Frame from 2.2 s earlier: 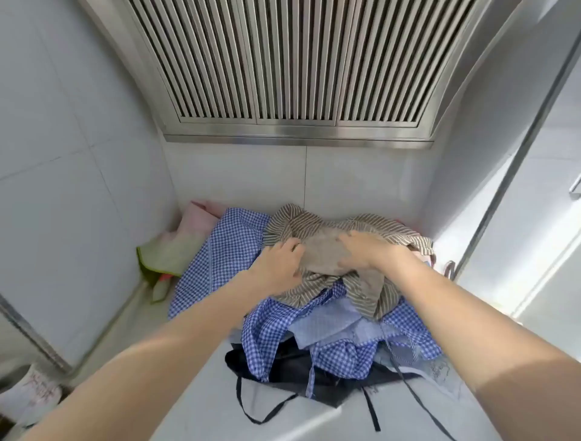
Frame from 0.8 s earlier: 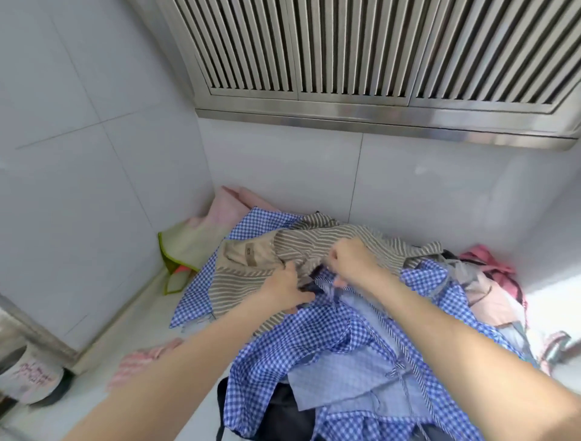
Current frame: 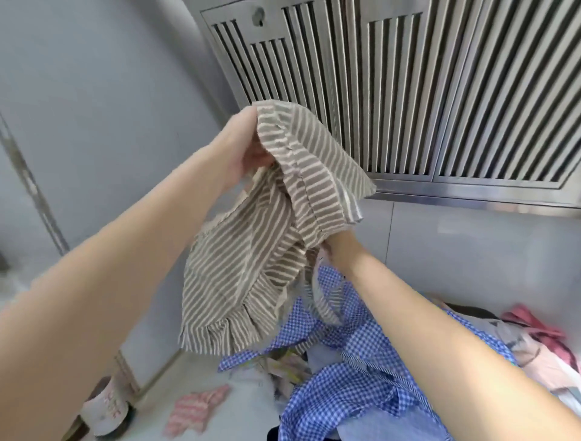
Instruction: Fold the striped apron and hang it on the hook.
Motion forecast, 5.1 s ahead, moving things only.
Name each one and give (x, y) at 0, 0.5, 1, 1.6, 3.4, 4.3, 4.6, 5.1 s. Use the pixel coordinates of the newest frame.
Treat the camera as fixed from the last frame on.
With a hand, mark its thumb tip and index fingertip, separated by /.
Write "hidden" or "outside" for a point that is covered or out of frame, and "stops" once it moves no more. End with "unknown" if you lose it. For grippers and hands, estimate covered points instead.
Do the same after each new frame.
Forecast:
brown and white striped apron: (272, 227) (375, 200) (446, 313) (411, 430) (388, 371) (388, 360) (373, 279) (388, 424)
left hand: (271, 119)/(286, 120) (305, 141)/(312, 156) (324, 302)/(326, 307) (356, 391)/(357, 349) (272, 346)/(272, 338) (307, 334)/(310, 323) (297, 279)/(285, 266) (272, 420)/(270, 403)

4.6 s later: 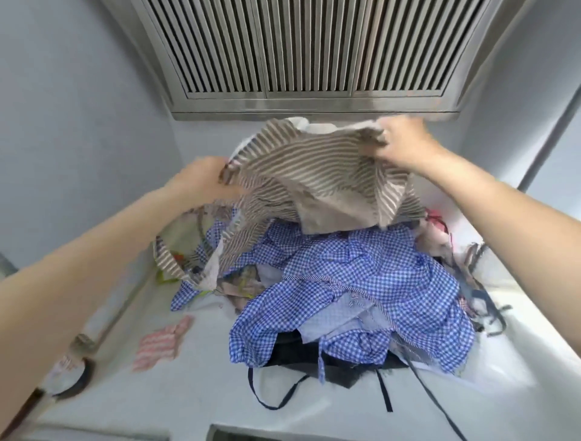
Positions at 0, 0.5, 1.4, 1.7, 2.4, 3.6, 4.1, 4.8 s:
brown and white striped apron: (313, 177) (335, 288) (324, 292) (321, 287) (339, 290) (335, 294) (335, 280) (342, 293)
left hand: (246, 190)/(232, 181) (243, 313)/(238, 305) (245, 320)/(241, 324) (281, 328)/(289, 299) (309, 302)/(313, 286) (269, 313)/(270, 288) (278, 298)/(271, 301) (284, 282)/(288, 275)
right hand: (366, 150)/(374, 143) (416, 301)/(416, 272) (389, 285)/(383, 282) (331, 322)/(318, 298) (409, 282)/(421, 275) (349, 285)/(346, 283) (259, 289)/(261, 287) (375, 196)/(374, 203)

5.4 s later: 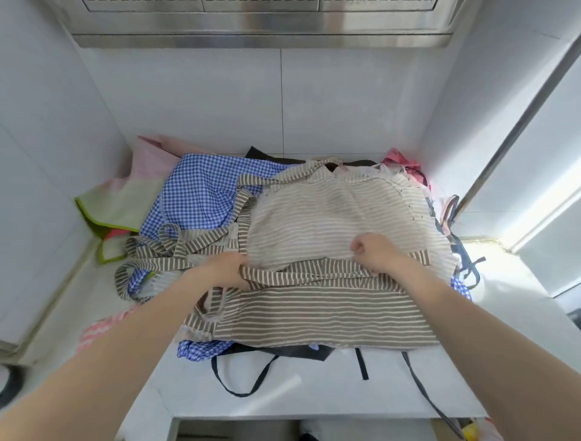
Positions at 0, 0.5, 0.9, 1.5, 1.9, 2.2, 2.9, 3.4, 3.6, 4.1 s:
brown and white striped apron: (313, 268) (311, 265) (307, 264) (309, 247) (310, 247) (302, 234) (304, 279) (311, 280) (288, 256) (297, 258)
left hand: (250, 286)/(250, 275) (244, 268)/(245, 257) (252, 230)/(250, 227) (263, 198)/(255, 188) (240, 207)/(232, 201) (205, 138)/(201, 128) (229, 275)/(226, 264) (243, 235)/(242, 238) (190, 201)/(192, 203) (256, 212)/(259, 212)
right hand: (356, 254)/(352, 249) (336, 250)/(339, 251) (319, 235)/(327, 237) (314, 181)/(317, 161) (320, 163)/(316, 155) (342, 127)/(336, 117) (358, 263)/(354, 264) (378, 208)/(370, 206) (377, 177)/(370, 177) (395, 166)/(389, 171)

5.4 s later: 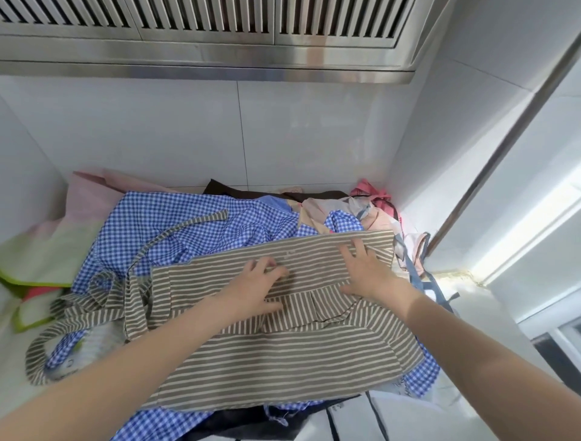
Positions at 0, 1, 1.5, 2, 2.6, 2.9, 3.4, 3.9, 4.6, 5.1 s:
brown and white striped apron: (272, 323) (223, 329) (256, 324) (265, 325) (266, 327) (258, 304) (254, 356) (255, 370) (251, 373) (240, 359)
left hand: (285, 304)/(290, 270) (145, 297)/(136, 291) (162, 328)/(159, 326) (177, 334)/(183, 320) (188, 285)/(194, 273) (176, 258)/(168, 246) (173, 383)/(183, 351) (173, 437)/(174, 420) (163, 379)/(181, 332) (120, 355)/(119, 333)
right hand: (342, 290)/(336, 243) (199, 235)/(198, 239) (251, 199)/(258, 193) (356, 328)/(365, 327) (315, 274)/(315, 262) (320, 236)/(313, 217) (345, 365)/(338, 345) (340, 378)/(334, 360) (290, 355)/(283, 310) (289, 350)/(289, 325)

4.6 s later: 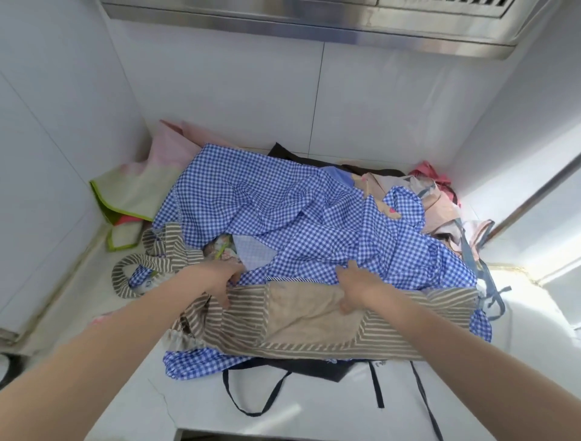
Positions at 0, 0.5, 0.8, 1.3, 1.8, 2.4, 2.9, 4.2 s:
brown and white striped apron: (304, 318) (299, 302) (301, 207) (315, 229) (299, 248) (298, 250) (298, 251) (290, 255)
left hand: (229, 308)/(243, 274) (202, 278)/(198, 262) (239, 111)/(237, 94) (291, 232)/(282, 234) (270, 254)/(263, 255) (290, 270)/(290, 266) (297, 340)/(293, 331) (269, 350)/(265, 342)
right hand: (342, 309)/(336, 270) (345, 303)/(343, 283) (324, 221)/(329, 212) (338, 223)/(340, 227) (315, 261)/(324, 260) (332, 280)/(324, 286) (323, 338)/(316, 334) (321, 300)/(330, 324)

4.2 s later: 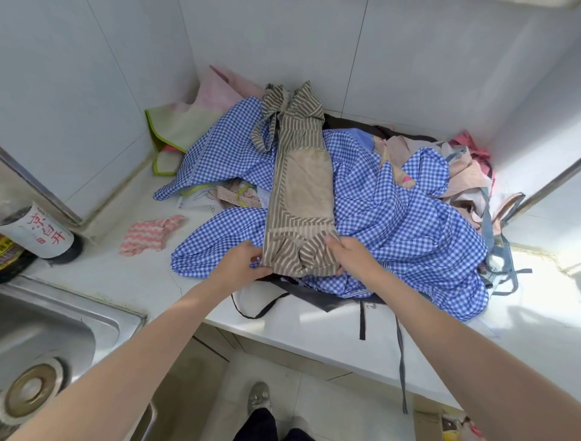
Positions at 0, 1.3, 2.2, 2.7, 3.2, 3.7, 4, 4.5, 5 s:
brown and white striped apron: (301, 191) (296, 191) (294, 193) (292, 193) (290, 177) (287, 178) (287, 181) (288, 180) (285, 168)
left hand: (270, 269)/(267, 264) (264, 243)/(254, 259) (276, 246)/(272, 229) (284, 255)/(279, 237) (257, 239)/(260, 238) (254, 217)/(257, 225) (263, 200)/(262, 187) (273, 246)/(290, 210) (263, 199)/(255, 204)
right hand: (323, 235)/(329, 260) (306, 255)/(318, 242) (318, 244)/(322, 258) (309, 274)/(295, 239) (309, 226)/(313, 235) (304, 203)/(310, 215) (309, 207)/(310, 223) (298, 244)/(301, 208) (294, 191)/(304, 195)

